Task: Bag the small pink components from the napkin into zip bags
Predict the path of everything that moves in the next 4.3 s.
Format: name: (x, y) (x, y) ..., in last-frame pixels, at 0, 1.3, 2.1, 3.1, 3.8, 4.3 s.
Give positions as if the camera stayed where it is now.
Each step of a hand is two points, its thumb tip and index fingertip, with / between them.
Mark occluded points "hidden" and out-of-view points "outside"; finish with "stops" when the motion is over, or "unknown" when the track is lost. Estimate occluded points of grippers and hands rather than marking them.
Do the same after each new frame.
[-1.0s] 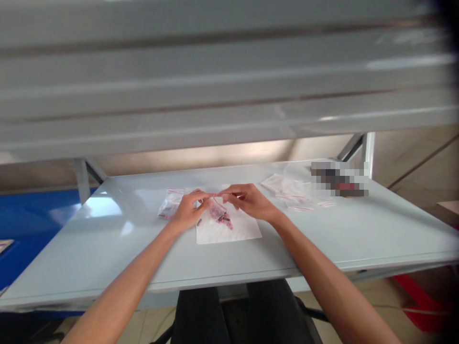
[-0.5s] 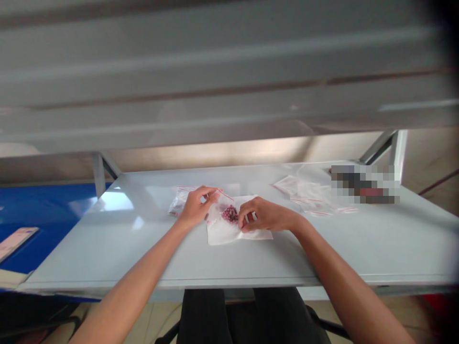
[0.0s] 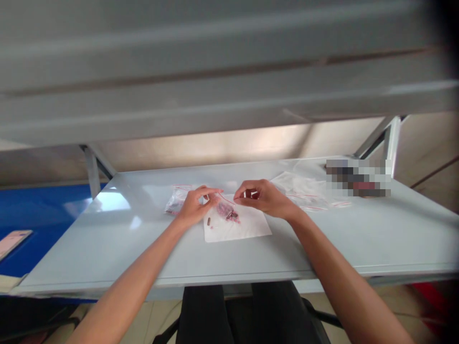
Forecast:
left hand: (219, 198)/(223, 193) (225, 203)/(226, 203) (222, 200)/(223, 198) (222, 198)/(222, 199) stops
right hand: (236, 204)/(234, 205) (234, 202)/(232, 199) (238, 201)/(236, 199) (225, 199)/(228, 202) stops

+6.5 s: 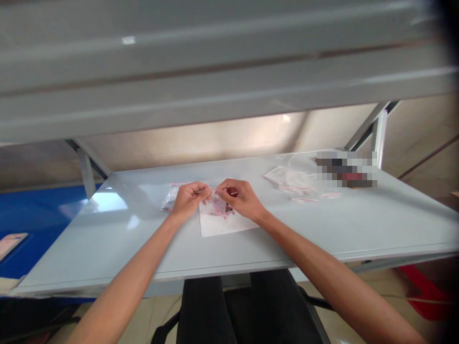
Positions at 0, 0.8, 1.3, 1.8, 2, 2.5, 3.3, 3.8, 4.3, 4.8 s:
clear zip bag with red seal: (214, 203) (210, 199) (207, 197) (177, 198) stops
clear zip bag with red seal: hidden hidden hidden hidden (273, 180) (235, 188) (211, 196) (219, 201) (206, 194) (205, 196)
left hand: (214, 191)/(210, 197) (210, 187)/(207, 191) (206, 182)/(205, 187) (173, 181)/(174, 187) (170, 183)/(171, 184) (224, 187)/(226, 173) (214, 190)/(212, 183) (222, 195)/(222, 189) (211, 185)/(210, 180) (210, 186)/(210, 181)
right hand: (218, 192)/(217, 197) (216, 191)/(219, 197) (218, 190)/(221, 197) (269, 173)/(263, 163) (278, 177)/(269, 165) (232, 181)/(234, 177) (234, 201)/(233, 204) (231, 193)/(221, 192) (227, 219)/(224, 220) (227, 209)/(225, 212)

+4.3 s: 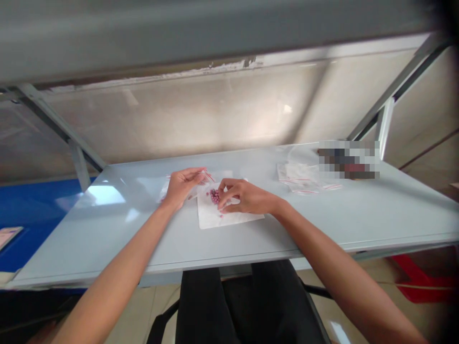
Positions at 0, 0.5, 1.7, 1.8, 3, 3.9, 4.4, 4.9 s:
clear zip bag with red seal: (202, 185) (200, 187) (204, 190) (207, 193) (210, 191) (214, 200) stops
left hand: (206, 176)/(206, 171) (205, 177)/(206, 172) (208, 181)/(210, 175) (211, 183)/(212, 177) (210, 181)/(210, 171) (217, 190)/(218, 179) (215, 188)/(215, 178) (214, 184)/(215, 176)
right hand: (223, 211)/(219, 211) (223, 201)/(221, 204) (221, 186)/(220, 187) (221, 181)/(220, 182) (229, 188)/(226, 189) (222, 182)/(220, 187) (234, 196)/(231, 198) (219, 183)/(218, 189)

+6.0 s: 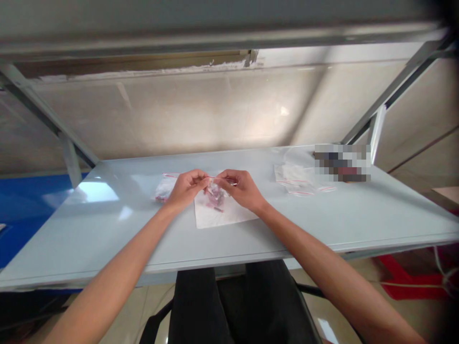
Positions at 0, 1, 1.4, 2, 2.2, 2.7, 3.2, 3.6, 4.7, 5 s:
clear zip bag with red seal: (214, 194) (215, 194) (211, 190) (211, 195) (208, 190) (209, 193) (212, 188) (212, 190) (163, 187) (163, 187)
left hand: (213, 180)/(210, 185) (213, 181)/(212, 183) (210, 178)/(208, 181) (212, 181)/(210, 184) (208, 177)/(205, 182) (211, 180)/(208, 183) (210, 178)/(209, 181) (211, 180)/(210, 180) (164, 194)/(162, 184) (186, 204)/(181, 181)
right hand: (215, 179)/(216, 187) (216, 178)/(216, 186) (217, 177)/(218, 183) (213, 181)/(217, 189) (214, 177)/(214, 185) (214, 179)/(216, 188) (217, 174)/(220, 186) (216, 177)/(216, 185) (298, 178)/(293, 166) (302, 173)/(299, 159)

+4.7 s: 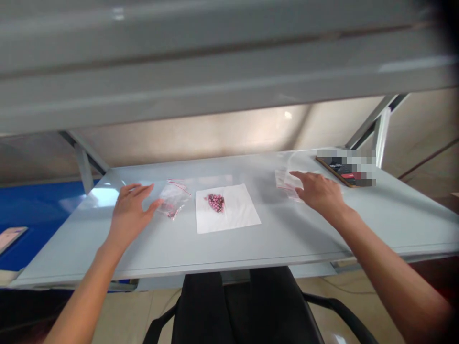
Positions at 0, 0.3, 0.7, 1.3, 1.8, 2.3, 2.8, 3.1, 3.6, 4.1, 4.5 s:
clear zip bag with red seal: hidden (289, 176) (226, 188) (207, 197) (201, 201) (213, 198) (211, 193) (199, 184) (199, 184) (210, 192) (210, 194)
left hand: (166, 201)/(164, 192) (186, 211)/(182, 188) (224, 196)/(227, 178) (203, 184)/(199, 184) (207, 183)/(207, 189) (215, 190)/(215, 196) (211, 187)/(210, 179) (200, 176)/(200, 173) (203, 179)/(206, 179) (211, 188)/(212, 182) (212, 185)/(212, 179)
right hand: (296, 184)/(291, 173) (298, 180)/(295, 166) (227, 181)/(224, 164) (224, 202)/(221, 201) (226, 199)/(223, 200) (219, 193)/(214, 191) (217, 196)/(209, 178) (227, 187)/(223, 184) (223, 198)/(220, 198) (223, 186)/(219, 183) (220, 187)/(214, 172)

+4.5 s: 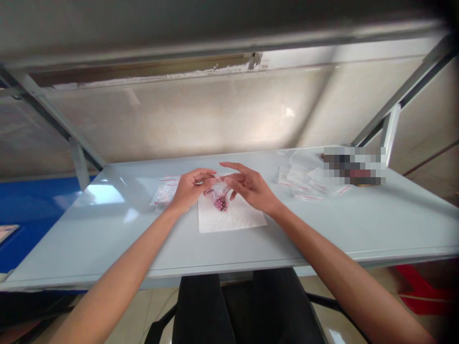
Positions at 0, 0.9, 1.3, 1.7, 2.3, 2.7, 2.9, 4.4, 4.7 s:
clear zip bag with red seal: (215, 191) (209, 187) (217, 194) (213, 187) (214, 194) (217, 192) (209, 184) (199, 180) (199, 181)
left hand: (217, 182)/(217, 175) (215, 182)/(214, 175) (220, 188)/(220, 181) (215, 181)/(212, 169) (219, 187)/(218, 175) (220, 188)/(219, 176) (213, 179)/(209, 169) (202, 174)/(197, 165) (202, 174)/(198, 165)
right hand: (227, 183)/(220, 167) (229, 192)/(228, 193) (229, 179)/(223, 181) (229, 198)/(224, 198) (228, 186)/(228, 186) (230, 180)/(223, 178) (231, 193)/(226, 192) (210, 196)/(211, 197) (216, 177)/(216, 179)

